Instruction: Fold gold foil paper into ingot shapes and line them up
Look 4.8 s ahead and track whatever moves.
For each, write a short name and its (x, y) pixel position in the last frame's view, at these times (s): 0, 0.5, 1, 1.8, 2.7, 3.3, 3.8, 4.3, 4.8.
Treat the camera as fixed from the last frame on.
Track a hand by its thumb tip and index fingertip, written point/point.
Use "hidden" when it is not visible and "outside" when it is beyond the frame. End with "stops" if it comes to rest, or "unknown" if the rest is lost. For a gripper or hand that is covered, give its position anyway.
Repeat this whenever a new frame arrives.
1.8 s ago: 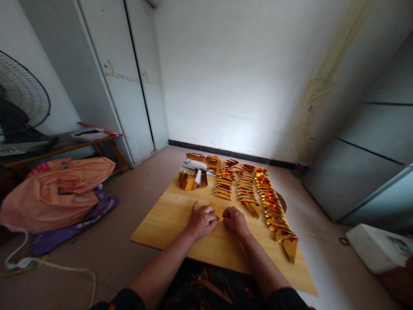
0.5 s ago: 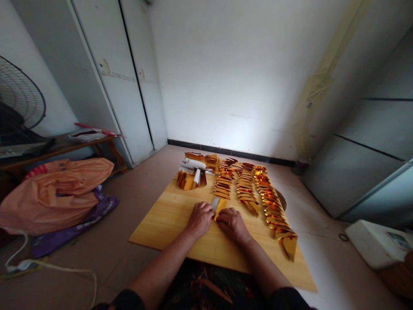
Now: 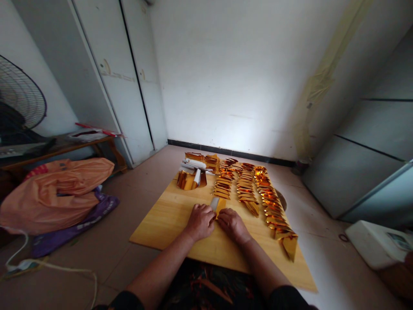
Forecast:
left hand: (213, 221)/(216, 219) (215, 217)/(216, 219) (211, 219)/(216, 219) (209, 222)/(213, 223) (209, 225)/(217, 219) (210, 224)/(217, 220) (209, 224)/(216, 221) (208, 215)/(210, 217) (205, 214)/(209, 218)
right hand: (218, 218)/(216, 221) (221, 219)/(217, 219) (220, 216)/(218, 218) (220, 213)/(220, 216) (220, 212)/(220, 215) (221, 214)/(220, 214) (221, 214)/(220, 214) (219, 217)/(216, 218) (219, 221)/(217, 221)

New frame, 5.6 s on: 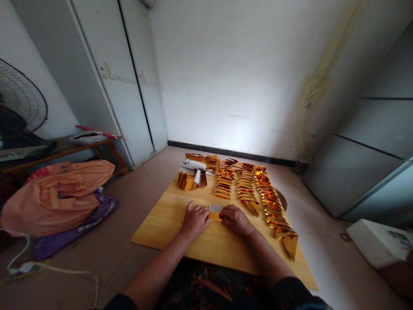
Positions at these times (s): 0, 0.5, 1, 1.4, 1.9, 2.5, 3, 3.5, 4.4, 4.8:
left hand: (210, 218)/(211, 217) (211, 218)/(210, 216) (211, 218)/(212, 217) (203, 217)/(213, 212) (204, 211)/(208, 212) (206, 213)/(208, 217) (202, 212)/(206, 212) stops
right hand: (222, 220)/(219, 219) (220, 220)/(220, 219) (221, 217)/(219, 218) (221, 216)/(220, 219) (221, 216)/(220, 219) (220, 215)/(220, 219) (214, 220)/(209, 216) (210, 222)/(206, 217) stops

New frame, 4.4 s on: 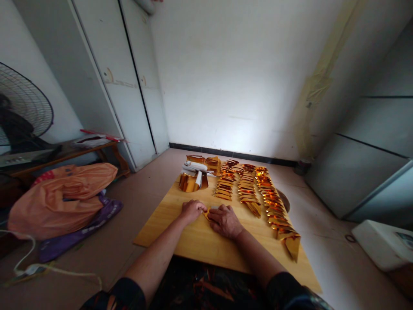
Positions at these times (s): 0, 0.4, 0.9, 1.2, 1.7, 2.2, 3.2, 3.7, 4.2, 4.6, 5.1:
left hand: (201, 210)/(206, 211) (203, 211)/(205, 211) (202, 210)/(206, 212) (206, 218)/(214, 211) (209, 220)/(215, 210) (213, 221)/(215, 219) (212, 224)/(218, 220) (212, 225)/(218, 220) (213, 224)/(217, 221) (212, 223)/(218, 218) (213, 224)/(220, 219)
right hand: (210, 223)/(209, 220) (210, 223)/(208, 220) (210, 223)/(208, 220) (210, 223)/(207, 219) (222, 224)/(220, 217) (223, 221)/(222, 221) (222, 215)/(221, 217) (222, 213)/(223, 214) stops

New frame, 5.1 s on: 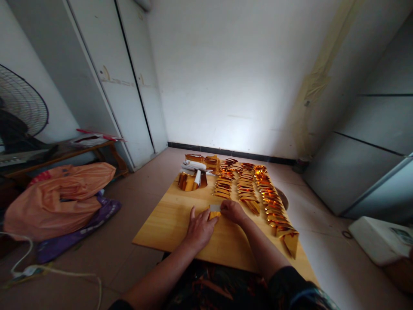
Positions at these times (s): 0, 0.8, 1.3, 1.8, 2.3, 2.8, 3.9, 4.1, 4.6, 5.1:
left hand: (213, 223)/(219, 217) (207, 222)/(213, 220) (205, 217)/(207, 219) (204, 218)/(207, 219) (205, 220)/(206, 219) (205, 221)/(206, 219) (205, 222)/(206, 219) (204, 221)/(206, 219) (205, 222)/(207, 220) (205, 222)/(208, 222)
right hand: (223, 211)/(221, 211) (222, 214)/(219, 214) (215, 226)/(213, 227) (215, 223)/(213, 222) (213, 220)/(210, 224) (214, 220)/(212, 223) (212, 218)/(211, 218) (210, 217)/(211, 218) (209, 217)/(211, 217) (214, 216)/(212, 216)

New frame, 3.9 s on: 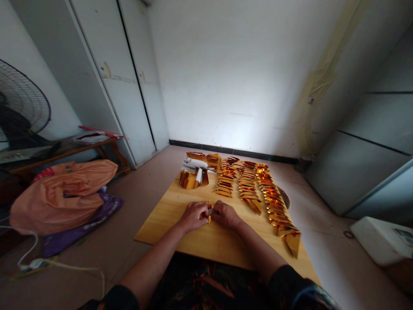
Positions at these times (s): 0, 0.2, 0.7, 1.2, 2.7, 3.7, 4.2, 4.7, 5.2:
gold foil paper sheet: (210, 214) (210, 214) (210, 213) (211, 213) (215, 213) (217, 211) stops
left hand: (206, 220)/(207, 217) (206, 219)/(207, 217) (206, 220)/(209, 218) (206, 220)/(209, 220) (207, 218)/(216, 214) (208, 216)/(213, 217) (211, 216)/(216, 211) (213, 217)/(216, 211) (213, 213)/(214, 215)
right hand: (213, 216)/(213, 217) (211, 215)/(212, 216) (210, 215)/(213, 215) (215, 214)/(213, 215) (218, 218)/(219, 222) (222, 216)/(225, 219) (222, 215)/(224, 214) stops

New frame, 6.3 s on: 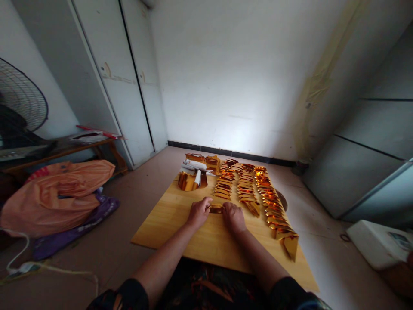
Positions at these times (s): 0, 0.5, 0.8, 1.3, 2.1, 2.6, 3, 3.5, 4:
right hand: (224, 207)/(223, 209) (224, 206)/(224, 208) (224, 206)/(224, 208) (224, 206)/(224, 209) (222, 208)/(223, 207) (222, 207)/(223, 208) (223, 205)/(223, 207) (223, 207)/(221, 209) (213, 207)/(221, 204)

